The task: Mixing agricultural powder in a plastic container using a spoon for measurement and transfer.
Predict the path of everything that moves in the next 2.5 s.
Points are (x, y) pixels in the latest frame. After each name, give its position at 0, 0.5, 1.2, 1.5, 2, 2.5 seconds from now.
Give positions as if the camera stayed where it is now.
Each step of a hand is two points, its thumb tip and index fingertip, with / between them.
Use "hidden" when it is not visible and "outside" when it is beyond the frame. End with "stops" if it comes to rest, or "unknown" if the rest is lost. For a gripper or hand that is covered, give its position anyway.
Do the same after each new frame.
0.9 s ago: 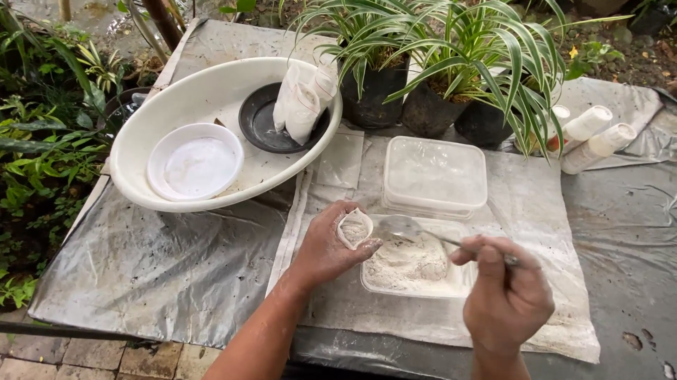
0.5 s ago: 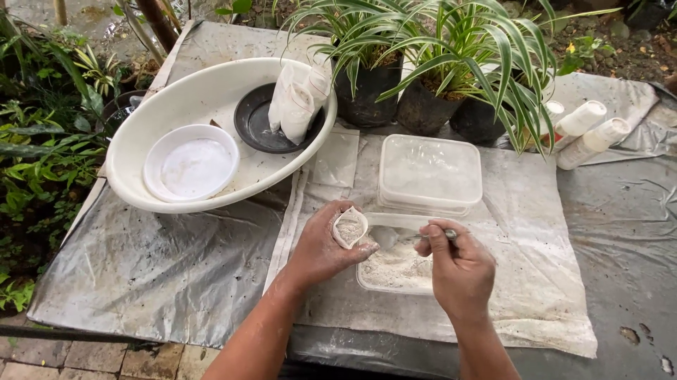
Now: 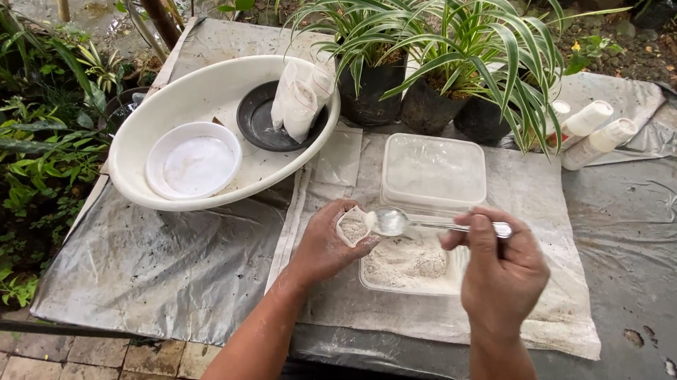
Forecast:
metal spoon: (436, 225) (407, 228) (414, 237) (439, 236) (391, 237) (415, 240)
right hand: (478, 216)/(475, 212) (451, 253)/(447, 241) (435, 231)/(433, 225) (475, 227)/(472, 223) (414, 248)/(411, 238) (441, 235)/(436, 229)

